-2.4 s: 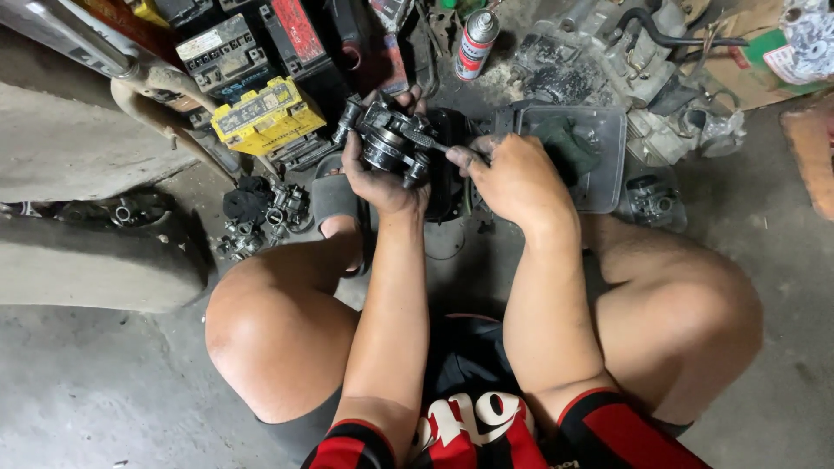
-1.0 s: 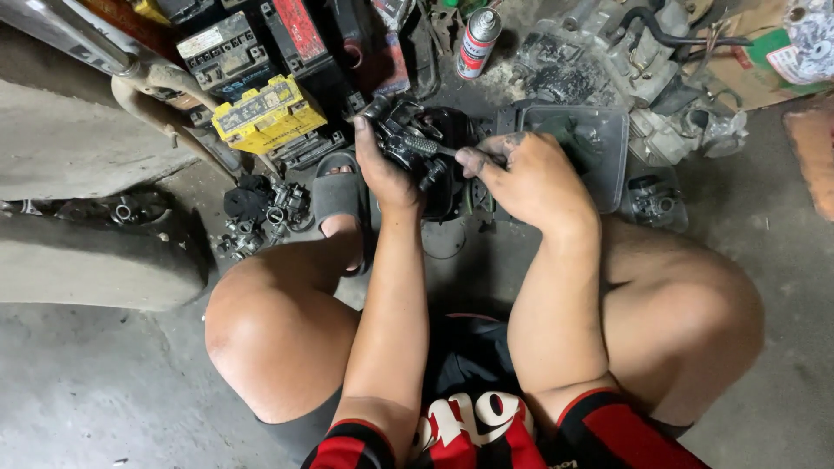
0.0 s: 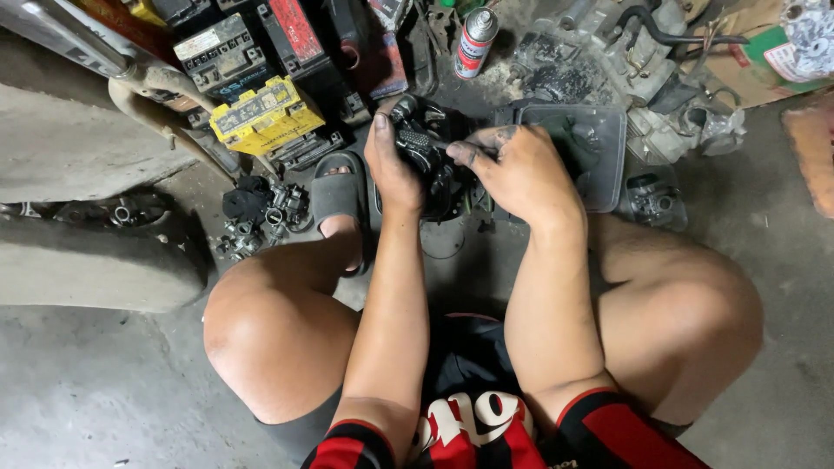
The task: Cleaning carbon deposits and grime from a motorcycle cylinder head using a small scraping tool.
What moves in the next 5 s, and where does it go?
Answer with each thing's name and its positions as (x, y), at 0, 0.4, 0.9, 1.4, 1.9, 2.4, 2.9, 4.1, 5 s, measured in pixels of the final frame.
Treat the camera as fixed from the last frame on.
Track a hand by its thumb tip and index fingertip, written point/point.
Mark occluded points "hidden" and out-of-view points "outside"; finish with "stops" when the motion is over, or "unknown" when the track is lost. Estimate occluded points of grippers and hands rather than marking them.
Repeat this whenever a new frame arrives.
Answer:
small dark toothbrush: (446, 149) (448, 147) (447, 148) (447, 146) (451, 145) (446, 151) (455, 150) (461, 164) (452, 173)
left hand: (383, 117)/(419, 102) (375, 108)/(407, 103) (375, 113)/(407, 111) (378, 115)/(412, 109) (382, 116)/(411, 109) (386, 112)/(415, 115) (395, 113)/(401, 95) (360, 98)/(377, 102) (359, 96)/(378, 98)
right hand: (461, 146)/(460, 159) (467, 150)/(467, 156) (464, 149)/(466, 182) (460, 150)/(464, 174) (467, 152)/(467, 161) (460, 152)/(459, 162) (465, 150)/(465, 155) (475, 170)/(482, 171) (458, 175)/(463, 178)

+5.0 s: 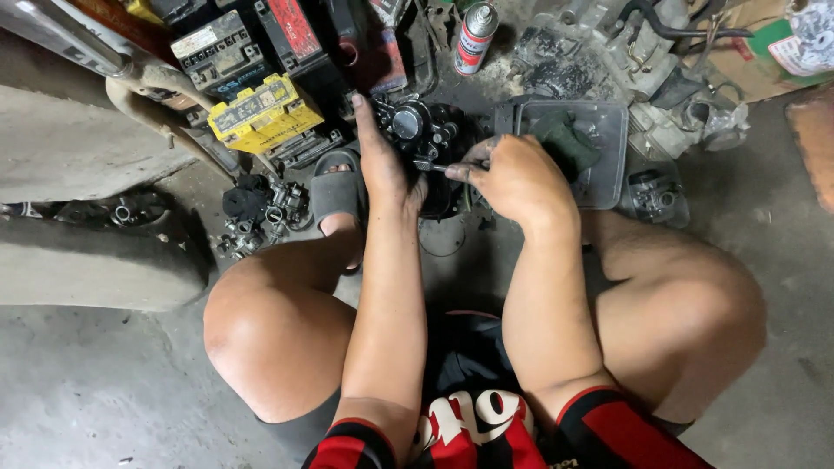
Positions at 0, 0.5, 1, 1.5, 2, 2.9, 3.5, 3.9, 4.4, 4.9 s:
black metal engine part with round bore: (412, 129) (409, 127) (404, 128) (410, 132) (437, 157) (422, 152) (431, 161) stops
small dark toothbrush: (451, 169) (459, 162) (463, 166) (450, 165) (470, 182) (459, 172) (466, 152) (461, 132) (467, 120) (473, 118)
left hand: (357, 91)/(376, 93) (349, 89)/(360, 90) (341, 85)/(351, 96) (352, 90)/(364, 93) (444, 104)/(441, 114) (391, 93)/(426, 98) (405, 103)/(425, 106) (403, 96)/(419, 97) (421, 108)/(435, 114) (406, 105)/(424, 125)
right hand: (457, 172)/(462, 174) (474, 161)/(481, 160) (477, 168)/(486, 168) (466, 166)/(469, 167) (484, 184)/(494, 180) (469, 173)/(481, 173) (479, 153)/(487, 157) (471, 141)/(479, 135) (480, 128)/(485, 135) (490, 127)/(495, 130)

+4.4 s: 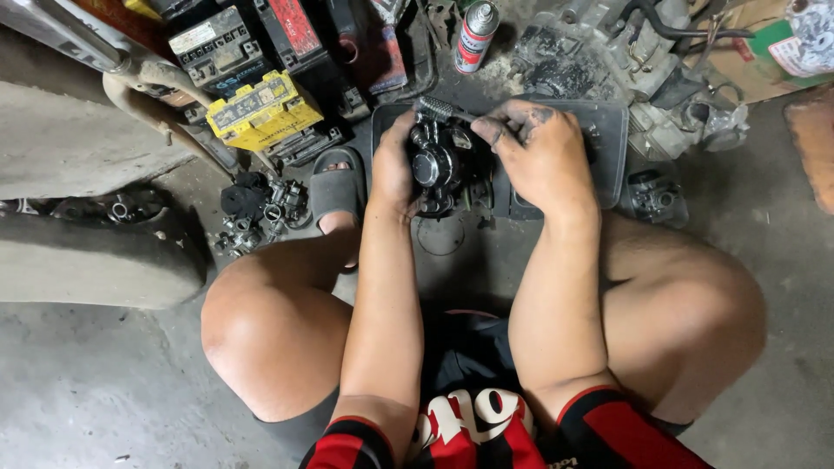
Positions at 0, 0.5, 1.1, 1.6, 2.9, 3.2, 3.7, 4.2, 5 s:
black metal engine part with round bore: (435, 162) (436, 156) (435, 149) (416, 142) (398, 124) (399, 124) (382, 125) (389, 128) (400, 126)
small dark toothbrush: (468, 117) (474, 116) (468, 136) (495, 131) (461, 143) (453, 139) (450, 142) (448, 140) (450, 147)
left hand: (421, 105)/(435, 111) (406, 102)/(424, 123) (397, 100)/(401, 106) (357, 96)/(407, 97) (353, 99)/(379, 65) (352, 105)/(376, 68) (333, 108)/(357, 73) (353, 116)/(361, 67) (358, 108)/(401, 72)
right hand: (481, 126)/(485, 133) (491, 124)/(496, 128) (483, 146)/(494, 152) (503, 154)/(503, 149) (488, 164)/(479, 156) (480, 160)/(464, 162) (488, 164)/(466, 163) (474, 159)/(460, 164) (488, 163)/(463, 153)

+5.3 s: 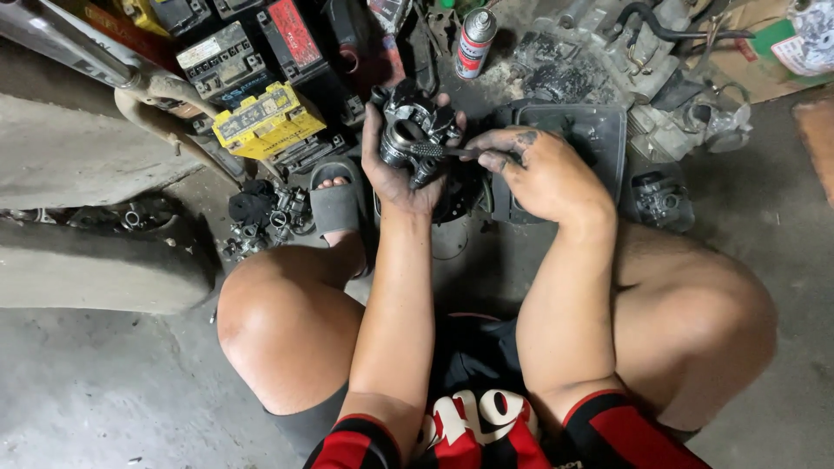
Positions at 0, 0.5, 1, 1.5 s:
left hand: (368, 109)/(405, 90) (387, 100)/(424, 86) (369, 105)/(402, 90) (372, 106)/(406, 88)

